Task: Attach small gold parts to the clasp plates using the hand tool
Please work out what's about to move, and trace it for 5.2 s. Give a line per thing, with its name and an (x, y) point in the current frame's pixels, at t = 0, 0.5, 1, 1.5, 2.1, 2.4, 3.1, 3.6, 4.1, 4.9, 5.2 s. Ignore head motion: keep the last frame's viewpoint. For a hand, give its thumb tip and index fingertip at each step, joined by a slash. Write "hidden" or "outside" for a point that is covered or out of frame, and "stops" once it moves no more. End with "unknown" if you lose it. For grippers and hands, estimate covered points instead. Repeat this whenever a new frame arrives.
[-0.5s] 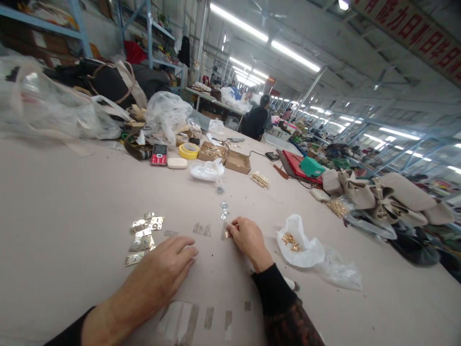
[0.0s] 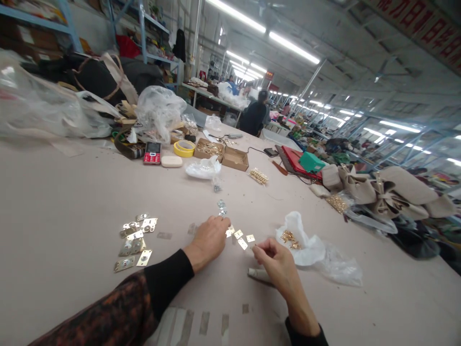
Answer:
gold clasp plate: hidden hidden (198, 256) (189, 251) (197, 264) (199, 266) (208, 278) hidden hidden (202, 281) (202, 280)
small gold clasp part: hidden hidden hidden (213, 227) (198, 268) (201, 267) hidden hidden hidden hidden hidden
left hand: (223, 232)/(228, 230) (222, 236)/(226, 241) (197, 252)/(204, 250) (195, 252)/(194, 241) (198, 265)/(201, 260) (200, 273)/(202, 266) (206, 283)/(208, 287) unknown
right hand: (255, 245)/(257, 254) (253, 253)/(248, 252) (227, 221)/(223, 224) (215, 228)/(215, 235) (202, 268)/(197, 276) (203, 269)/(201, 279) (210, 279)/(210, 281) (232, 227)/(221, 220) (227, 227)/(219, 225) (219, 227)/(212, 227) (218, 229)/(211, 223)

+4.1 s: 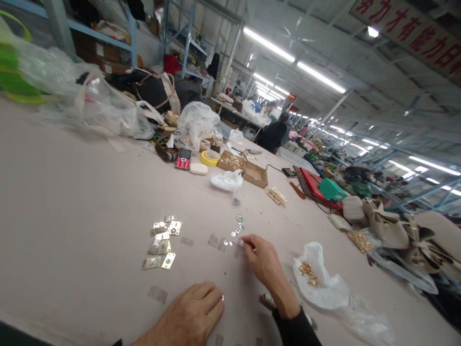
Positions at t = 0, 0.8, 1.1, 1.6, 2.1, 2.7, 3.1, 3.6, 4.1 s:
white-handled hand tool: (277, 309) (277, 309) (277, 309) (277, 309) (277, 309) (277, 309) (289, 302) (257, 298) (250, 295)
small silver washer: hidden (227, 242) (228, 241) (233, 260) (220, 292) (220, 299) hidden hidden hidden
right hand: (246, 245)/(238, 241) (238, 243)/(230, 241) (237, 245)/(230, 237) (233, 263)/(236, 252) (225, 301)/(221, 287) (252, 291)/(246, 282) (287, 305)/(285, 293) (286, 268)/(282, 296) (277, 263)/(276, 289)

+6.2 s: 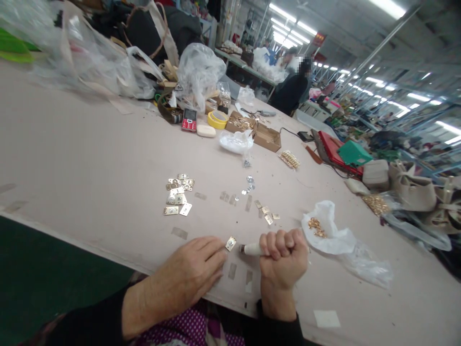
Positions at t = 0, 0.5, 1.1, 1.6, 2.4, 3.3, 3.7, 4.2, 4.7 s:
white-handled hand tool: (265, 249) (258, 244) (252, 239) (244, 240) (268, 245) (281, 250) stops
gold clasp plate: (230, 244) (231, 244) (228, 245) (221, 242) hidden (165, 210) stops
small gold clasp part: hidden hidden hidden hidden hidden hidden (313, 220) (292, 228) (260, 239)
left hand: (219, 270)/(230, 260) (222, 267)/(232, 255) (225, 263)/(231, 255) (216, 255)/(215, 261) (226, 255)/(233, 251) (218, 229)/(229, 230) (246, 209)/(252, 211) (259, 205)/(261, 211) (262, 232)/(267, 229)
right hand: (293, 229)/(291, 250) (283, 225)/(283, 241) (275, 214)/(278, 232) (247, 227)/(252, 258) (248, 236)/(259, 254) (312, 226)/(306, 228) (313, 222)/(310, 221) (304, 235)/(299, 235) (264, 244)/(258, 242)

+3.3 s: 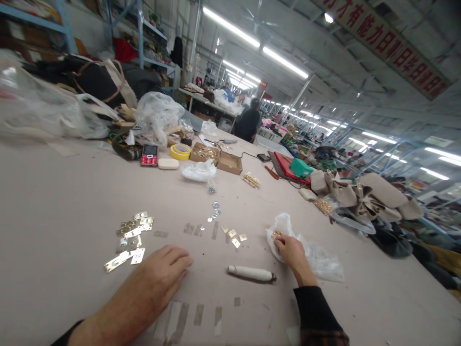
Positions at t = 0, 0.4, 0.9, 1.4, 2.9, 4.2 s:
gold clasp plate: hidden hidden hidden (223, 261) hidden (190, 274)
small gold clasp part: hidden (275, 234) (255, 247) (222, 269) hidden hidden
small silver washer: hidden hidden hidden hidden (200, 231) (197, 221)
left hand: (180, 268)/(192, 267) (212, 239)/(218, 239) (226, 231)/(228, 237) (223, 260)/(230, 256) (201, 281)/(210, 285) (166, 301)/(196, 285)
right hand: (276, 240)/(273, 244) (274, 236)/(274, 236) (264, 252)/(263, 253) (226, 272)/(221, 272) (214, 280)/(210, 277) (208, 227)/(198, 222)

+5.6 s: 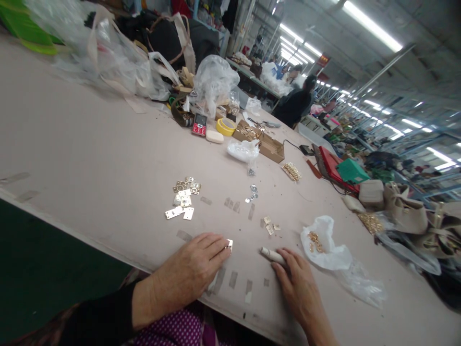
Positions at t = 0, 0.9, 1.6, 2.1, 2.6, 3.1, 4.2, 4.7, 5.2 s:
white-handled hand tool: (278, 258) (252, 241) (252, 235) (246, 229) (241, 232) (280, 263) (252, 244) (244, 253) (261, 272)
gold clasp plate: (229, 245) (229, 242) (228, 244) (229, 242) (226, 241) (230, 252) (228, 256) (222, 252) (230, 258)
left hand: (217, 263)/(233, 253) (222, 265)/(234, 251) (220, 266)/(234, 254) (223, 268)/(233, 252) (217, 260)/(220, 264) (225, 262)/(226, 262) (223, 277)/(229, 269) (216, 272)/(211, 282) (221, 268)/(225, 266)
right hand: (275, 262)/(276, 252) (284, 224)/(276, 234) (282, 225)/(272, 241) (259, 228)/(254, 248) (261, 222)/(259, 246) (294, 246)/(287, 269) (270, 235)/(265, 255) (265, 237)/(264, 266) (247, 245)/(248, 268)

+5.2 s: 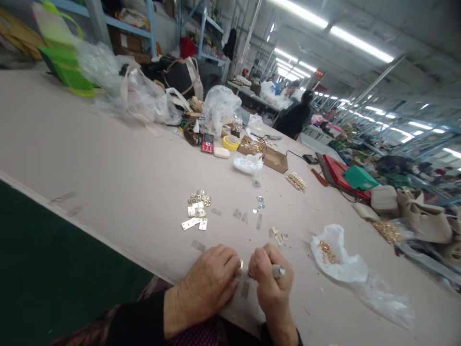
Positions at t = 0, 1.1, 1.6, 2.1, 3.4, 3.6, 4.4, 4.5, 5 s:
white-handled hand tool: (269, 272) (285, 269) stops
gold clasp plate: hidden hidden hidden (279, 233) (263, 256) (264, 259) (247, 255) (245, 255) (236, 253)
small gold clasp part: hidden hidden hidden (325, 257) (262, 260) (264, 262) hidden hidden hidden
small silver washer: (254, 210) (254, 210) (254, 210) (254, 210) (254, 210) (254, 210) (254, 210) (254, 209) (246, 232)
left hand: (233, 274)/(236, 272) (243, 246)/(248, 251) (281, 242)/(279, 243) (277, 235)/(283, 239) (259, 261)/(270, 262) (260, 264)/(271, 262) (238, 259)/(240, 264) (236, 261)/(241, 263) (231, 265)/(243, 259)
right hand: (256, 249)/(258, 272) (323, 258)/(324, 265) unknown

